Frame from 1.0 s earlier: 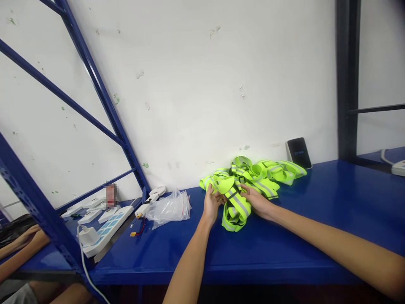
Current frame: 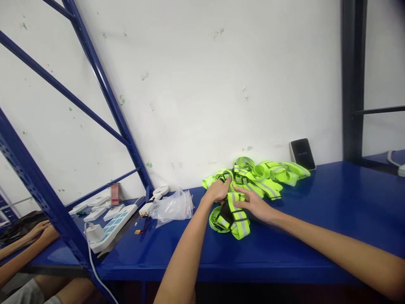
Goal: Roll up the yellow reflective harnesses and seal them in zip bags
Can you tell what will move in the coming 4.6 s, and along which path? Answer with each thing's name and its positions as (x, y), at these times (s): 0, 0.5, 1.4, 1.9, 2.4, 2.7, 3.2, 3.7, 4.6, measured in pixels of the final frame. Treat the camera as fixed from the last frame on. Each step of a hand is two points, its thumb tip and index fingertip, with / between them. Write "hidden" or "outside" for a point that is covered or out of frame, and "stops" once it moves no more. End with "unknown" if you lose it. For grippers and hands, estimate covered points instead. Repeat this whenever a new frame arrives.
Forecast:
yellow reflective harness: (232, 213) (232, 193) (249, 210) (243, 214) (241, 208) (237, 211) (230, 208) (241, 216) (244, 218)
left hand: (231, 176)/(228, 192) (232, 190)/(230, 194) (227, 170)/(228, 163) (209, 171)/(205, 163) (221, 182)/(218, 176) (213, 184)/(211, 181) (206, 181)/(203, 177) (215, 186)/(216, 192) (225, 192)/(227, 188)
right hand: (233, 202)/(229, 188) (247, 177)/(244, 171) (240, 138)/(235, 165) (230, 173)/(230, 171) (229, 171)/(228, 169) (234, 182)/(231, 177) (248, 154)/(250, 160) (225, 195)/(221, 189) (235, 186)/(232, 176)

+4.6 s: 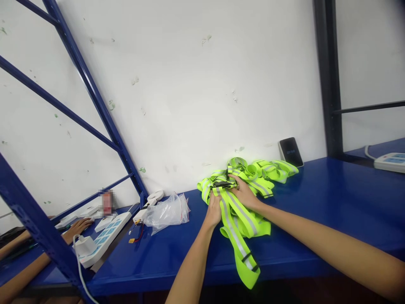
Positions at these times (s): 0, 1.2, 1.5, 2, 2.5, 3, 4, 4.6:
yellow reflective harness: (239, 218) (233, 222) (231, 216) (230, 216) (231, 212) (226, 215) (223, 200) (221, 200)
left hand: (220, 194)/(222, 190) (209, 186)/(218, 184) (217, 191)/(215, 185) (218, 196)/(210, 180) (221, 192)/(214, 183) (212, 193)/(213, 185) (214, 193)/(209, 189) (210, 195)/(205, 183)
right hand: (229, 187)/(226, 178) (232, 192)/(220, 187) (229, 193)/(224, 174) (225, 193)/(223, 187) (226, 189)/(226, 185) (227, 186)/(222, 183) (229, 188)/(223, 184) (227, 191)/(228, 178)

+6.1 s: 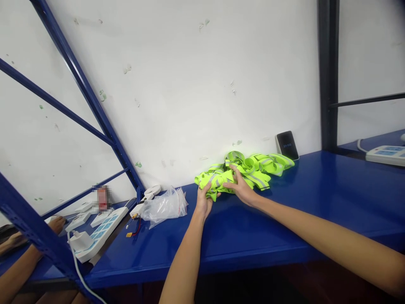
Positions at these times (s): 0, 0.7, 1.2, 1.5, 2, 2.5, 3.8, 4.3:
yellow reflective harness: (218, 182) (220, 180) (220, 181) (219, 184) (217, 186) (221, 179) (223, 198) (221, 200)
left hand: (212, 183)/(210, 178) (220, 187)/(212, 178) (219, 184)/(222, 195) (222, 187)/(220, 200) (222, 192)/(226, 193) (223, 190)/(221, 190) (210, 188)/(216, 190) (209, 187)/(210, 177)
right hand: (224, 184)/(227, 167) (225, 187)/(225, 174) (224, 189)/(221, 173) (228, 193)/(220, 179) (230, 191)/(215, 182) (230, 185)/(224, 165) (225, 205)/(215, 191) (224, 207)/(215, 194)

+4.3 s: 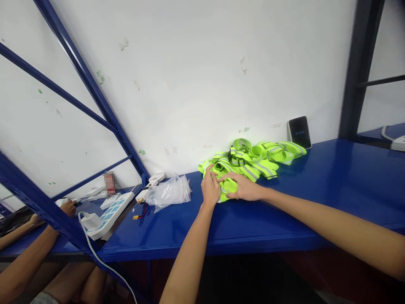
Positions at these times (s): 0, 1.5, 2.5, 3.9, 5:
yellow reflective harness: (225, 187) (229, 168) (229, 172) (225, 174) (223, 185)
clear zip bag: hidden (192, 177) (197, 180) (201, 186) (225, 187)
left hand: (213, 174)/(213, 165) (205, 170)/(207, 169) (229, 184)/(217, 162) (234, 185)/(221, 166) (217, 175)/(215, 165)
right hand: (228, 194)/(218, 181) (231, 170)/(232, 163) (237, 173)/(234, 167) (229, 176)/(223, 165) (227, 178)/(234, 184)

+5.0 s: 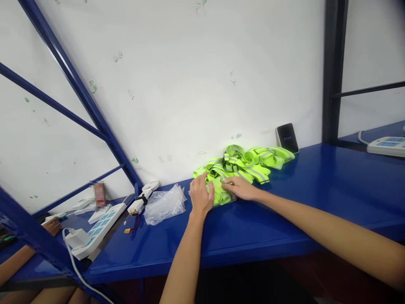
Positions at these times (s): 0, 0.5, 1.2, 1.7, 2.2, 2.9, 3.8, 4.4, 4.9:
yellow reflective harness: (218, 193) (218, 195) (213, 200) (218, 195) (217, 203) (222, 199) stops
clear zip bag: (220, 194) (221, 195) (215, 199) (219, 193) (217, 203) (222, 199) stops
left hand: (211, 183)/(210, 173) (221, 186)/(217, 186) (221, 180)/(216, 184) (221, 173)/(220, 179) (217, 169)/(220, 177) (218, 172)/(222, 175) (217, 174)/(220, 176) (217, 174)/(217, 176) (218, 177)/(219, 178)
right hand: (222, 185)/(229, 191) (228, 193)/(229, 197) (224, 180)/(228, 187) (224, 175)/(224, 174) (221, 178)/(222, 183) (223, 177)/(223, 179) (223, 178)/(223, 180) stops

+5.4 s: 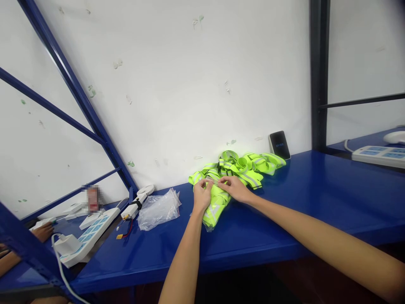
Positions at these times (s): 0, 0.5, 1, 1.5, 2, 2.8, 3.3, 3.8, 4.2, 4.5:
yellow reflective harness: (216, 205) (214, 203) (214, 203) (216, 204) (216, 204) (216, 204) (218, 203) (217, 203) (188, 183) (170, 180)
clear zip bag: (216, 204) (214, 203) (214, 202) (216, 204) (216, 203) (216, 203) (218, 202) (217, 202) (187, 181) (170, 179)
left hand: (213, 182)/(214, 183) (206, 178)/(210, 182) (204, 178)/(208, 181) (209, 179)/(213, 182) (207, 178)/(211, 182) (206, 178)/(210, 181) (209, 178)/(212, 183) (202, 177)/(204, 174) (177, 191)/(179, 191) (209, 192)/(211, 190)
right hand: (218, 184)/(218, 187) (219, 183)/(218, 187) (217, 184)/(218, 187) (218, 184)/(222, 188) (220, 184)/(225, 190) (219, 186)/(221, 189) (218, 184)/(221, 188) (216, 181)/(217, 185) (184, 164)/(185, 168) (188, 155)/(192, 155)

